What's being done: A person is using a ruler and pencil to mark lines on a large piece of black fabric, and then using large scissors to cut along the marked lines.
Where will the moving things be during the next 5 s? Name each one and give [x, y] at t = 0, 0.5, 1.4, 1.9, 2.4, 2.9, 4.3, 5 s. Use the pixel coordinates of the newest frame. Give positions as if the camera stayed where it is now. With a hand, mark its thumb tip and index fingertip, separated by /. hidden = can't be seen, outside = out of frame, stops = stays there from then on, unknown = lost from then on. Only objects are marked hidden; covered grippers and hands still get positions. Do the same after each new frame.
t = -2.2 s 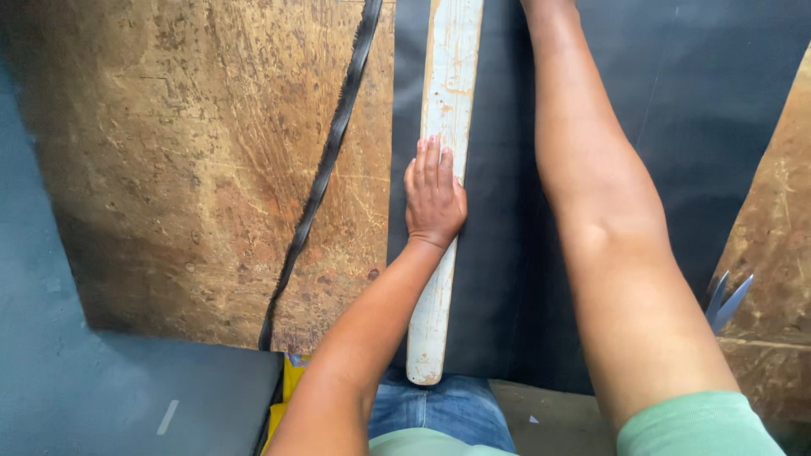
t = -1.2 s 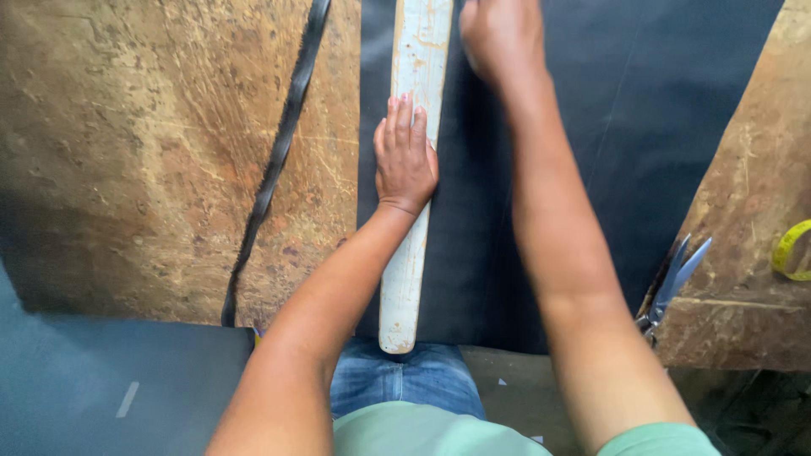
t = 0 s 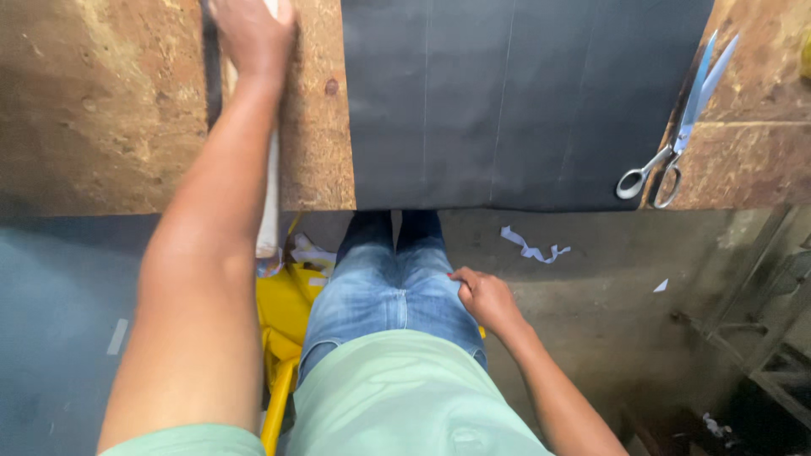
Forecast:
white wooden ruler: [256, 76] [225, 102] [161, 157] stops
red pencil: [452, 276] [396, 264] [283, 147] [240, 94] [228, 116] stops
large metal scissors: [682, 137] [682, 137] [682, 137] [682, 137] [671, 150] [657, 174] [427, 236] [425, 235]
large black fabric sheet: [513, 95] [513, 95] [513, 95] [513, 95] [513, 95] [502, 159] [495, 181] [495, 180]
right hand: [466, 289]/[451, 280] [413, 278]/[402, 267] [302, 189]/[292, 151] [583, 204]/[591, 188] [637, 189]/[661, 177] [630, 184]/[639, 191] [405, 268]/[415, 270] [400, 265]/[416, 277]

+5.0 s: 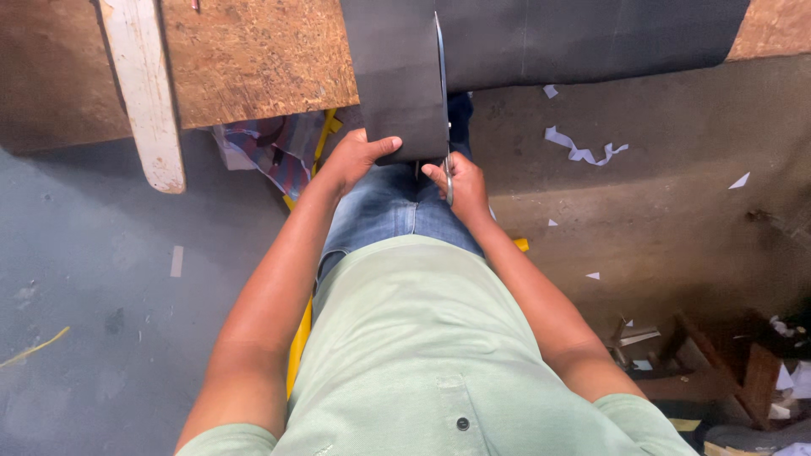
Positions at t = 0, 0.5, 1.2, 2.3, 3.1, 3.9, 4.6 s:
large metal scissors: [447, 124] [445, 82] [440, 33] outside outside outside outside
large black fabric sheet: [532, 44] [528, 39] [531, 27] [537, 2] outside stops
black fabric strip: hidden hidden hidden [393, 41] [392, 31] [390, 23] outside
left hand: [389, 146]/[385, 144] [401, 148]/[396, 145] [398, 149]/[393, 148] [399, 143]/[363, 149] [396, 144]/[401, 136] [397, 147]/[401, 137] outside
right hand: [423, 165]/[442, 177] [422, 130]/[439, 144] [417, 79]/[441, 102] [407, 1]/[445, 30] outside outside outside

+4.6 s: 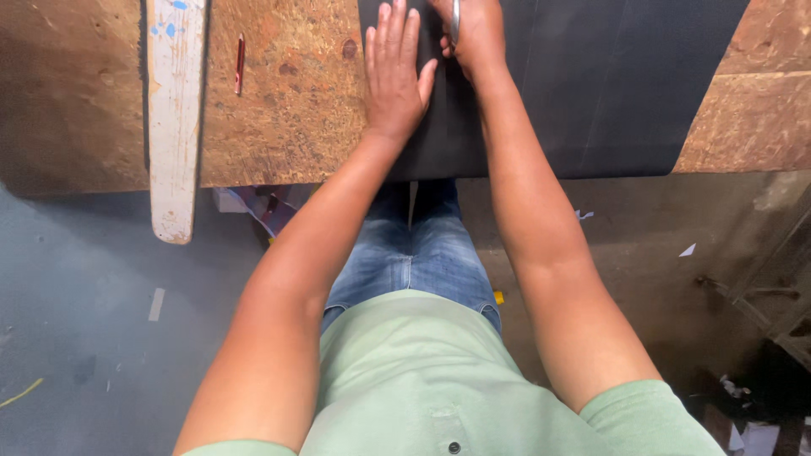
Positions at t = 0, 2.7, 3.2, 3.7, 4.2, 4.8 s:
large metal scissors: [455, 18] hidden hidden hidden [481, 181] [555, 276]
large black fabric sheet: [583, 86] [583, 86] [583, 86] [583, 86] [583, 86] [557, 113]
black fabric strip: [405, 89] outside outside [411, 18] [390, 71] [381, 122]
left hand: [433, 66]/[413, 18] [434, 94]/[424, 45] [432, 97]/[422, 49] [435, 94]/[424, 46] [419, 81]/[405, 31] [454, 153]/[434, 138]

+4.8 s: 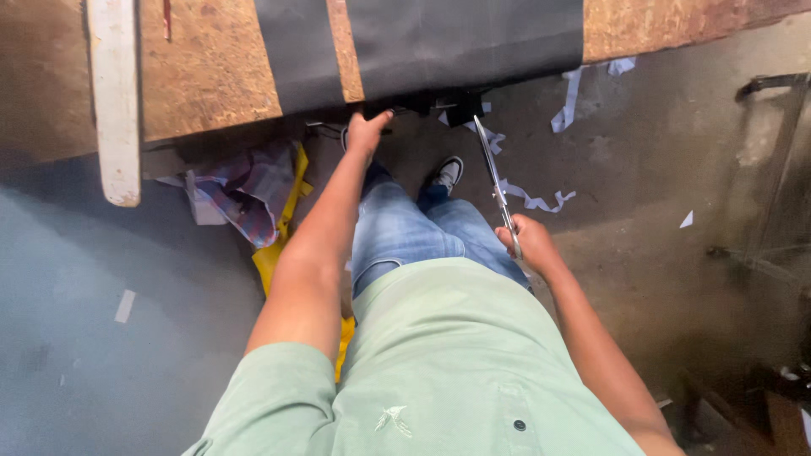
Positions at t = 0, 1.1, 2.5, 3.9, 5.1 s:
large metal scissors: [501, 196] [445, 132] [436, 110] [430, 53] outside
large black fabric sheet: [466, 44] [474, 37] [477, 11] outside outside
left hand: [395, 112]/[379, 106] [410, 137]/[406, 139] [406, 140]/[401, 143] [401, 144]/[398, 145] [397, 144]/[399, 148]
right hand: [496, 232]/[505, 238] [436, 162]/[442, 174] [419, 142]/[436, 158] [409, 90]/[432, 109] [397, 2]/[427, 24]

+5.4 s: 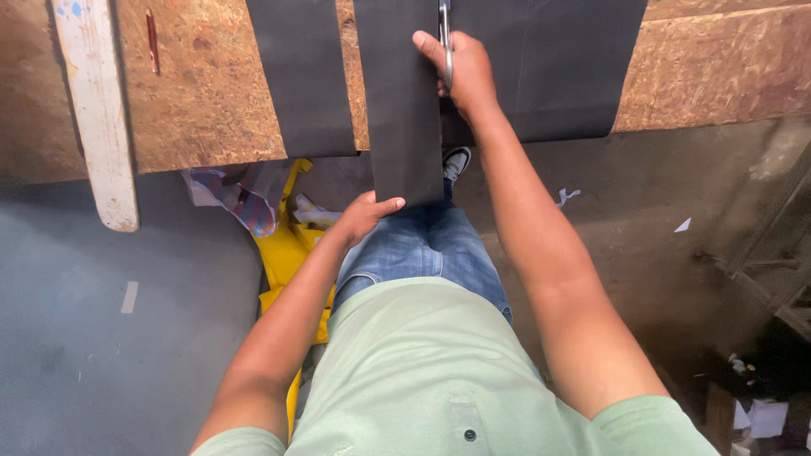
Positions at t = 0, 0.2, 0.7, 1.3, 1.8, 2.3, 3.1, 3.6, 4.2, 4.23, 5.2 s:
large metal scissors: [445, 15] [445, 7] outside outside outside outside outside outside outside outside outside
black fabric strip: [402, 101] [402, 98] [401, 91] [400, 78] outside stops
left hand: [402, 201]/[405, 195] [402, 202]/[406, 195] [402, 203]/[405, 196] [402, 202]/[406, 195] [397, 195]/[382, 197] [463, 75]/[449, 9] [460, 82]/[454, 25] stops
right hand: [416, 36]/[445, 62] [414, 20]/[446, 46] outside/[441, 9] outside outside outside outside outside outside outside outside

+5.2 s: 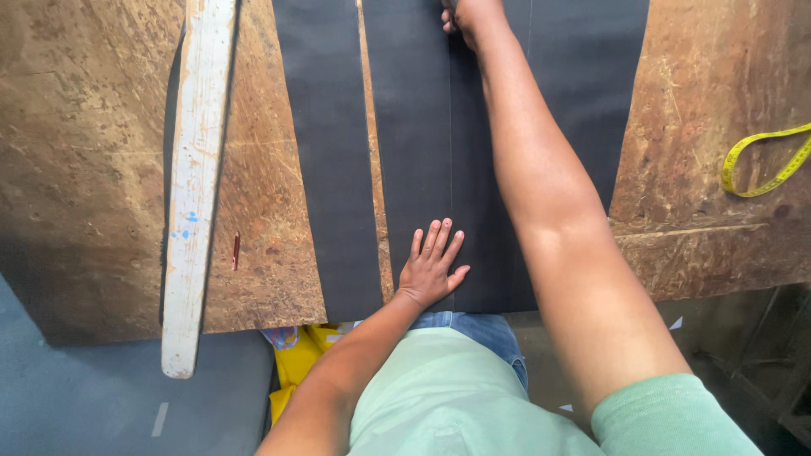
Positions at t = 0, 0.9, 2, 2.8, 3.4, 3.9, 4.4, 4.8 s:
large metal scissors: [452, 10] [464, 126] [563, 372] [516, 347] [510, 327] [509, 330] [515, 311] [516, 307]
large black fabric sheet: [545, 146] [545, 146] [505, 236] [522, 286] [516, 280] [513, 277] [519, 282] [522, 285]
left hand: [467, 266]/[462, 231] [469, 263]/[463, 227] [466, 284]/[445, 275] [489, 351]/[483, 342] [477, 342]/[472, 337] [475, 341]/[469, 336] [480, 351]/[474, 345] [482, 351]/[477, 346]
right hand: outside [445, 166]/[461, 181] [559, 406]/[563, 407] [510, 374]/[511, 375] [494, 357]/[502, 360] [493, 361]/[506, 371] [498, 340]/[506, 348] [495, 337]/[509, 350]

